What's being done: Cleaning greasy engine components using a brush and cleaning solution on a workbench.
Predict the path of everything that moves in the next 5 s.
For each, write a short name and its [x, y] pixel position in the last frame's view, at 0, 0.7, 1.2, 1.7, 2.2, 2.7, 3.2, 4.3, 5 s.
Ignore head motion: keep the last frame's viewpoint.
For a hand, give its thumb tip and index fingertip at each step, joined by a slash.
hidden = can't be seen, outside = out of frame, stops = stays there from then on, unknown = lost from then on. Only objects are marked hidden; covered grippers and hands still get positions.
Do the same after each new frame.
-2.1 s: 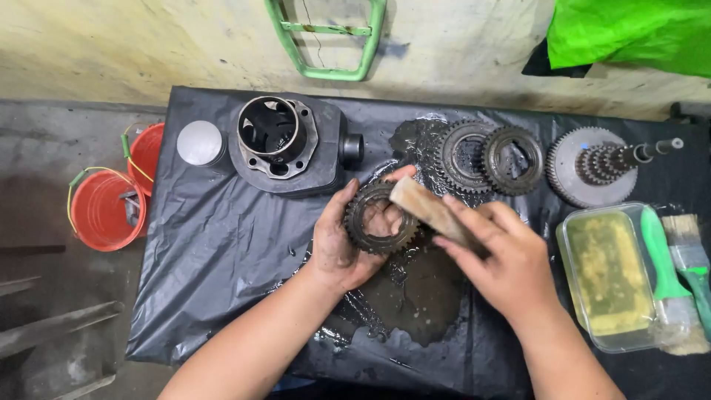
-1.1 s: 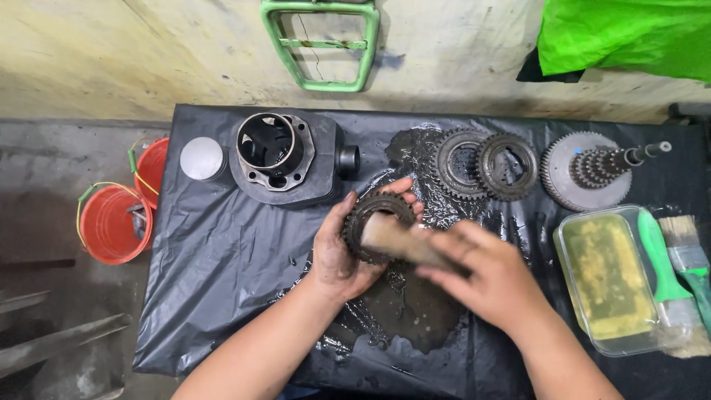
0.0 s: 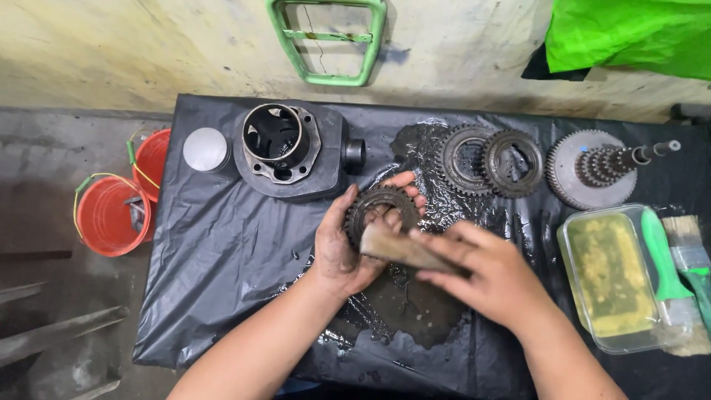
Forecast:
small dark metal ring gear: [382, 220] [383, 221] [382, 222] [383, 222] [383, 223] [387, 223] [388, 224] [393, 231] [396, 234]
wooden wire brush: [420, 254] [420, 257] [443, 226] [411, 271] [437, 236] [433, 243] [419, 261] [480, 217] [421, 225]
left hand: [353, 188]/[407, 178] [352, 188]/[408, 177] [355, 186]/[412, 174] [356, 189]/[410, 178] [356, 190]/[411, 176] [360, 189]/[415, 178] [361, 192]/[414, 183] [365, 194]/[425, 187] [361, 193]/[429, 191]
right hand: [427, 282]/[415, 236] [428, 282]/[414, 236] [439, 248]/[448, 204] [418, 296]/[402, 253] [436, 261]/[434, 216] [435, 265]/[432, 221] [425, 286]/[414, 240] [473, 231]/[489, 197] [423, 261]/[426, 221]

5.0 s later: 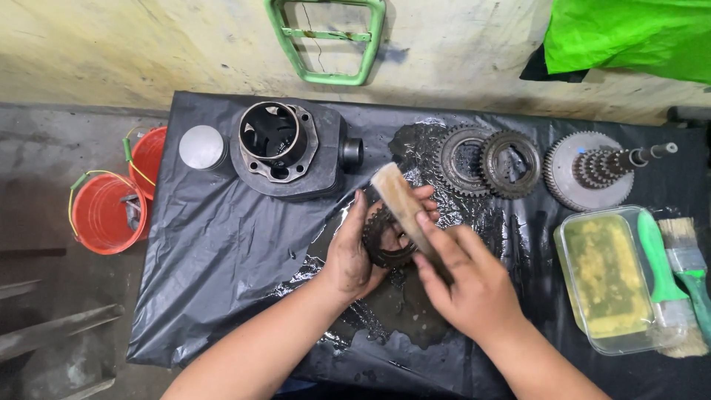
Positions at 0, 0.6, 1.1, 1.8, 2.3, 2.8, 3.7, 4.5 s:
wooden wire brush: [418, 224] [407, 226] [425, 220] [424, 218] [412, 231] [390, 254] [421, 216] [422, 217]
left hand: [358, 191]/[427, 190] [358, 194]/[422, 187] [361, 190]/[408, 176] [356, 189]/[403, 184] [358, 198]/[416, 181] [352, 191]/[413, 184] [361, 192]/[399, 180] [365, 193]/[405, 177]
right hand: [420, 260]/[423, 220] [416, 265]/[415, 228] [425, 255]/[429, 216] [427, 246]/[428, 207] [418, 266]/[414, 230] [404, 285]/[391, 246] [425, 248]/[425, 208] [425, 250]/[427, 209]

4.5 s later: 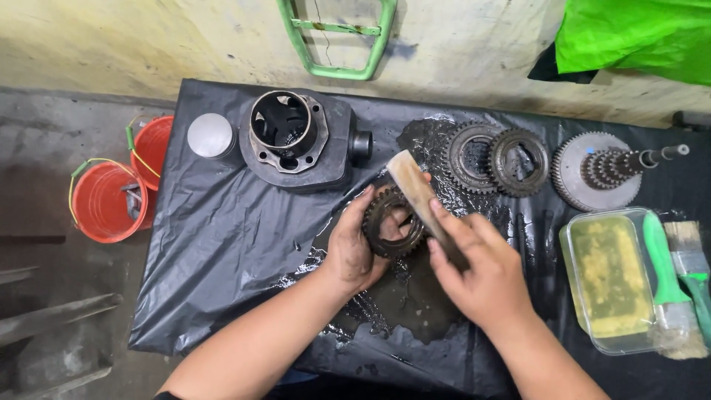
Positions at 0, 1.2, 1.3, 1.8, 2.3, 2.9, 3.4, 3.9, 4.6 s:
wooden wire brush: [430, 213] [417, 222] [395, 250] [412, 229] [423, 218] [407, 234] [434, 211] [410, 232] [439, 216]
left hand: [375, 187]/[415, 173] [368, 193]/[419, 178] [371, 188]/[423, 182] [363, 200]/[421, 181] [374, 192]/[418, 175] [349, 206]/[420, 181] [367, 189]/[401, 177] [360, 188]/[413, 168] [359, 191]/[394, 174]
right hand: [432, 246]/[436, 205] [422, 258]/[421, 218] [406, 284]/[395, 244] [421, 264]/[419, 223] [427, 251]/[427, 211] [415, 267]/[411, 229] [435, 243]/[437, 203] [419, 261]/[410, 233] [446, 245]/[442, 212]

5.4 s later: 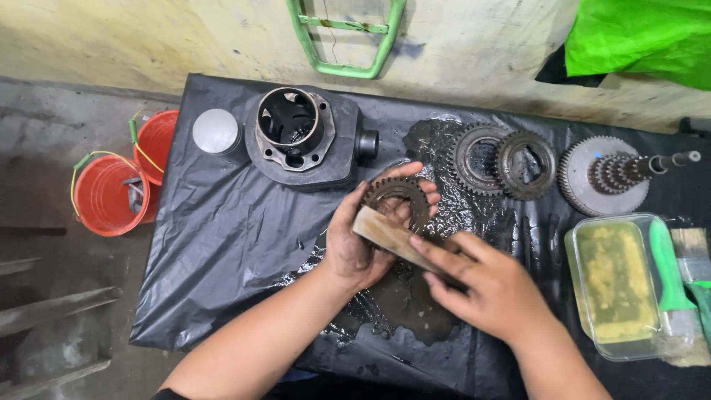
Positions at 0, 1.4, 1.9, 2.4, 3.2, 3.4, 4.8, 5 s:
small dark metal ring gear: [394, 210] [393, 214] [395, 217] [394, 217] [405, 225] [405, 226] [400, 218] [412, 226]
wooden wire brush: [416, 251] [445, 258] [453, 234] [450, 244] [413, 263] [415, 270] [414, 280] [420, 260]
left hand: [367, 183]/[417, 169] [368, 184]/[420, 172] [372, 184]/[425, 173] [367, 179]/[414, 177] [379, 194]/[432, 185] [378, 198]/[435, 185] [372, 183]/[424, 172] [386, 196]/[438, 185]
right hand: [431, 279]/[416, 242] [461, 279]/[441, 250] [469, 257]/[457, 215] [470, 251]/[449, 220] [405, 300]/[418, 239] [406, 305]/[418, 244] [413, 313]/[413, 253] [410, 296]/[423, 234]

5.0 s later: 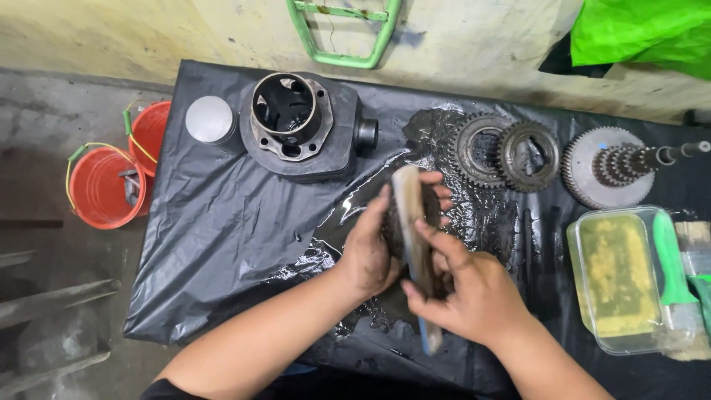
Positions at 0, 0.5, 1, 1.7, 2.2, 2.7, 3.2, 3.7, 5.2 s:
small dark metal ring gear: [411, 219] [399, 208] [411, 218] [394, 202] [397, 206] [405, 215] [408, 220] [403, 213] [380, 194]
wooden wire brush: [419, 253] [420, 249] [421, 244] [413, 273] [414, 267] [412, 262] [413, 257] [411, 263] [416, 275]
left hand: [385, 187]/[438, 177] [372, 167]/[425, 156] [386, 179]/[441, 173] [365, 167]/[417, 155] [366, 170]/[419, 159] [375, 185]/[430, 170] [375, 193]/[436, 177] [372, 179]/[430, 170] [346, 161]/[400, 146]
right hand: [408, 290]/[422, 227] [409, 285]/[421, 224] [408, 282]/[426, 224] [412, 304]/[411, 249] [411, 302]/[412, 240] [406, 296]/[411, 240] [404, 292]/[413, 237] [407, 294]/[410, 238] [415, 302]/[408, 255]

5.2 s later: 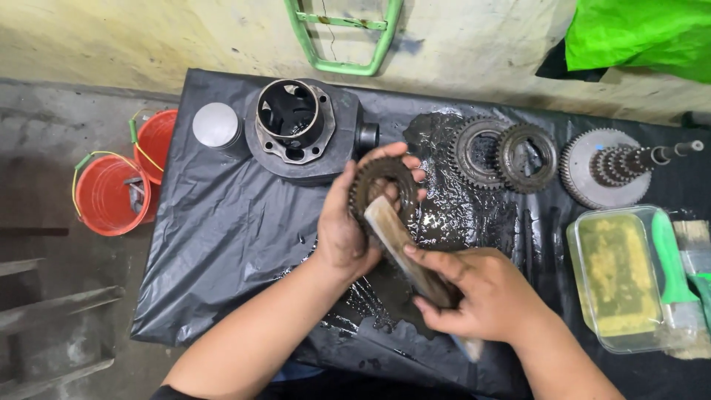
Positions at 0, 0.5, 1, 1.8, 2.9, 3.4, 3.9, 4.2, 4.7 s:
small dark metal ring gear: [383, 193] [384, 197] [384, 201] [382, 195] [399, 210] [402, 213] [401, 213] [383, 200] [392, 206]
wooden wire brush: [419, 273] [424, 280] [427, 285] [429, 280] [420, 266] [426, 263] [411, 258] [423, 278] [428, 277]
left hand: [350, 162]/[402, 147] [353, 165]/[402, 151] [354, 170]/[403, 157] [351, 163]/[407, 152] [369, 177]/[424, 166] [374, 177]/[430, 170] [375, 178]/[429, 173] [355, 167]/[405, 158] [361, 175]/[416, 164]

